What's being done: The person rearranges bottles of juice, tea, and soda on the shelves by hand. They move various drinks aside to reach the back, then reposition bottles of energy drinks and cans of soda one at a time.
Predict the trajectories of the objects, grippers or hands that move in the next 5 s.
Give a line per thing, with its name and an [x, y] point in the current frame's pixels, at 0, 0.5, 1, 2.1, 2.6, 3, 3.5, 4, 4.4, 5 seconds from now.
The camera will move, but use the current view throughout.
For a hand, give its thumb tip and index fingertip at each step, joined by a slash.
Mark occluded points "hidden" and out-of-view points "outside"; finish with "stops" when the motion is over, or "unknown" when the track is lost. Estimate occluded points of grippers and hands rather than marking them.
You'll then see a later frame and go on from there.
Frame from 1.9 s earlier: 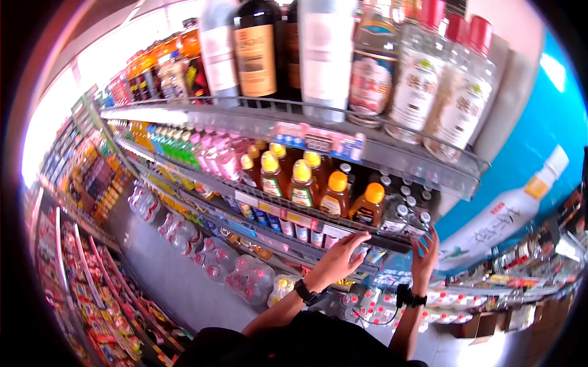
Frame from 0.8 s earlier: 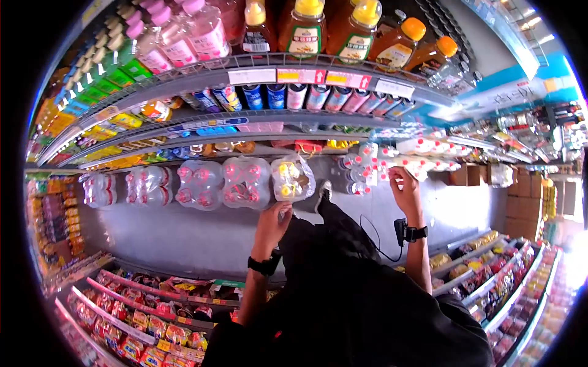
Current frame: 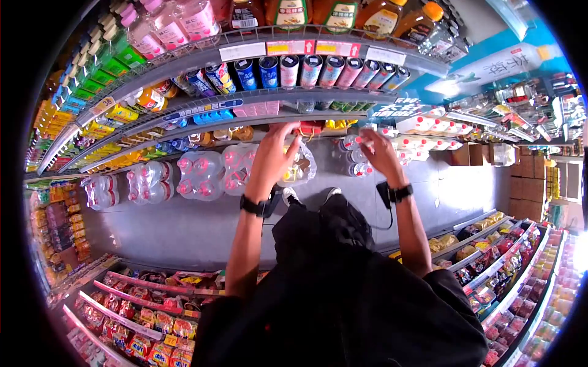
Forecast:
left hand: [299, 138]/[297, 124] [332, 103]/[327, 88] [350, 78]/[351, 64] [339, 75]/[347, 61] [333, 77]/[341, 63] [337, 76]/[330, 56] [338, 72]/[332, 56] [336, 73]/[332, 54] [409, 77]/[408, 68] [407, 71]/[408, 67]
right hand: [362, 142]/[363, 130] [359, 73]/[352, 56] [349, 54]/[344, 51] [357, 61]/[350, 57] [359, 70]/[353, 58] [401, 82]/[408, 68] [398, 78]/[400, 65] stops

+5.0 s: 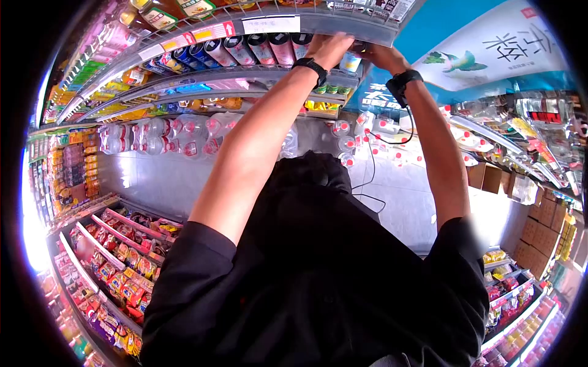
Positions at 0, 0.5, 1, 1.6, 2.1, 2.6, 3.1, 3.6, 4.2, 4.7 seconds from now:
dark blue slim can: [204, 55] [204, 55] [204, 55] [204, 55] [204, 55] [203, 58] [195, 59] [192, 59] [206, 56] [203, 58]
left hand: [349, 41]/[354, 37] [333, 56]/[343, 46] [277, 109]/[281, 90] [190, 105]/[183, 92] [184, 61]/[180, 45] [185, 53]/[182, 42] [182, 51]/[185, 43] [187, 54]/[187, 42] [188, 55]/[184, 41] [182, 54]/[185, 44]
right hand: [353, 55]/[349, 41] [349, 56]/[347, 49] [359, 70]/[372, 50] [251, 92]/[245, 76] [200, 57]/[192, 41] [199, 51]/[200, 36] [188, 51]/[190, 40] [189, 58]/[188, 39] [209, 53]/[203, 39] [208, 55]/[200, 42]

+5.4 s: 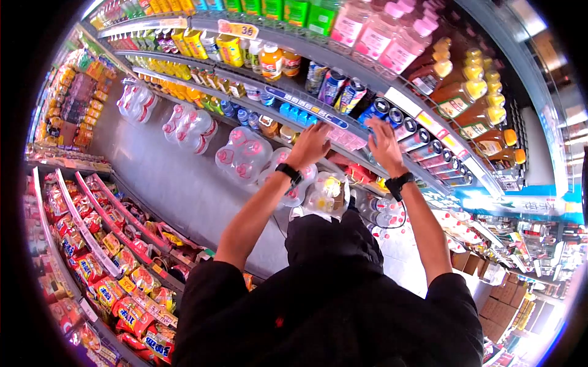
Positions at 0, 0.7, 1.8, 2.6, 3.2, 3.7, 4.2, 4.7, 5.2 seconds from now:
tall blue and purple can: hidden hidden hidden [321, 63] [321, 63] [321, 63] [323, 56] [310, 61] [302, 63]
left hand: [329, 142]/[331, 130] [317, 176]/[315, 162] [313, 79]/[316, 60] [321, 90]/[312, 70] [330, 96]/[319, 74] [313, 64]/[313, 50] [321, 58]/[328, 50] [316, 70]/[312, 54] [309, 75]/[304, 56]
right hand: [372, 136]/[368, 123] [328, 183]/[325, 171] [348, 96]/[362, 85] [342, 102]/[365, 98] [343, 114]/[358, 107] [313, 98]/[314, 89] [319, 60]/[329, 53] [311, 60]/[321, 49] [304, 69]/[316, 52]

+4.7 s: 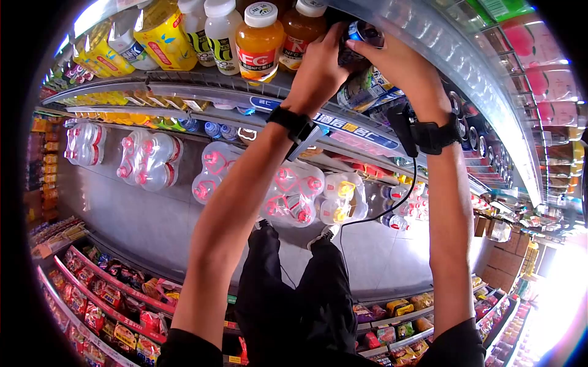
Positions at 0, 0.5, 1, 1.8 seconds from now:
tall blue and purple can: [358, 44] [351, 51] [344, 65] [340, 73]
left hand: [364, 63]/[355, 28] [355, 75]/[342, 33] [343, 84]/[331, 41] [309, 118]/[313, 75]
right hand: [352, 42]/[368, 18] [354, 65]/[373, 27] [374, 84]/[387, 47] [373, 160]/[399, 117]

